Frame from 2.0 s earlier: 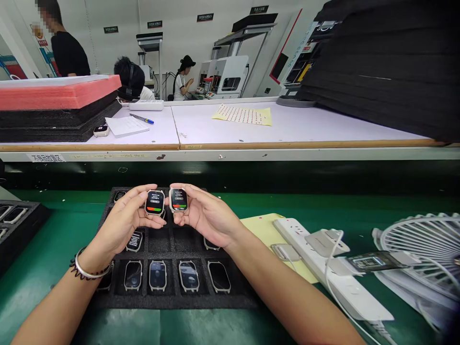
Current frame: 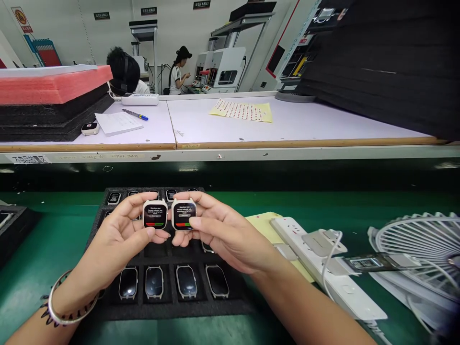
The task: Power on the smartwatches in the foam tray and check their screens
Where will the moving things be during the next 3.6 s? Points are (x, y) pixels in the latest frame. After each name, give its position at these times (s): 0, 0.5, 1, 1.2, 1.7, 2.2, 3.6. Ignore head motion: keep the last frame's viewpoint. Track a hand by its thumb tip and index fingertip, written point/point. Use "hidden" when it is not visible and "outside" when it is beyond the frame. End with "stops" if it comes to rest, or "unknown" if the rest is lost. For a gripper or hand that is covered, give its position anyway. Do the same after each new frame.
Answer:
cream-cased smartwatch: (184, 215) (182, 214) (180, 215) (183, 213) (184, 214) (176, 209) hidden
left hand: (160, 223)/(156, 196) (163, 228)/(155, 198) (162, 223)/(155, 200) (162, 224)/(158, 199) (158, 220)/(160, 202) (156, 214)/(151, 186) unknown
right hand: (186, 219)/(175, 200) (182, 229)/(172, 199) (180, 228)/(170, 199) (181, 229)/(174, 199) (179, 224)/(173, 203) (179, 208)/(168, 196) unknown

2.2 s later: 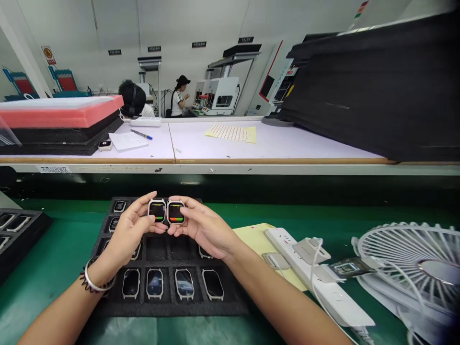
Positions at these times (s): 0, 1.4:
cream-cased smartwatch: (157, 211) (144, 82)
cream-cased smartwatch: (175, 212) (204, 78)
left hand: (160, 215)/(155, 193) (175, 109)/(146, 26)
right hand: (178, 209)/(170, 201) (212, 118)/(189, 36)

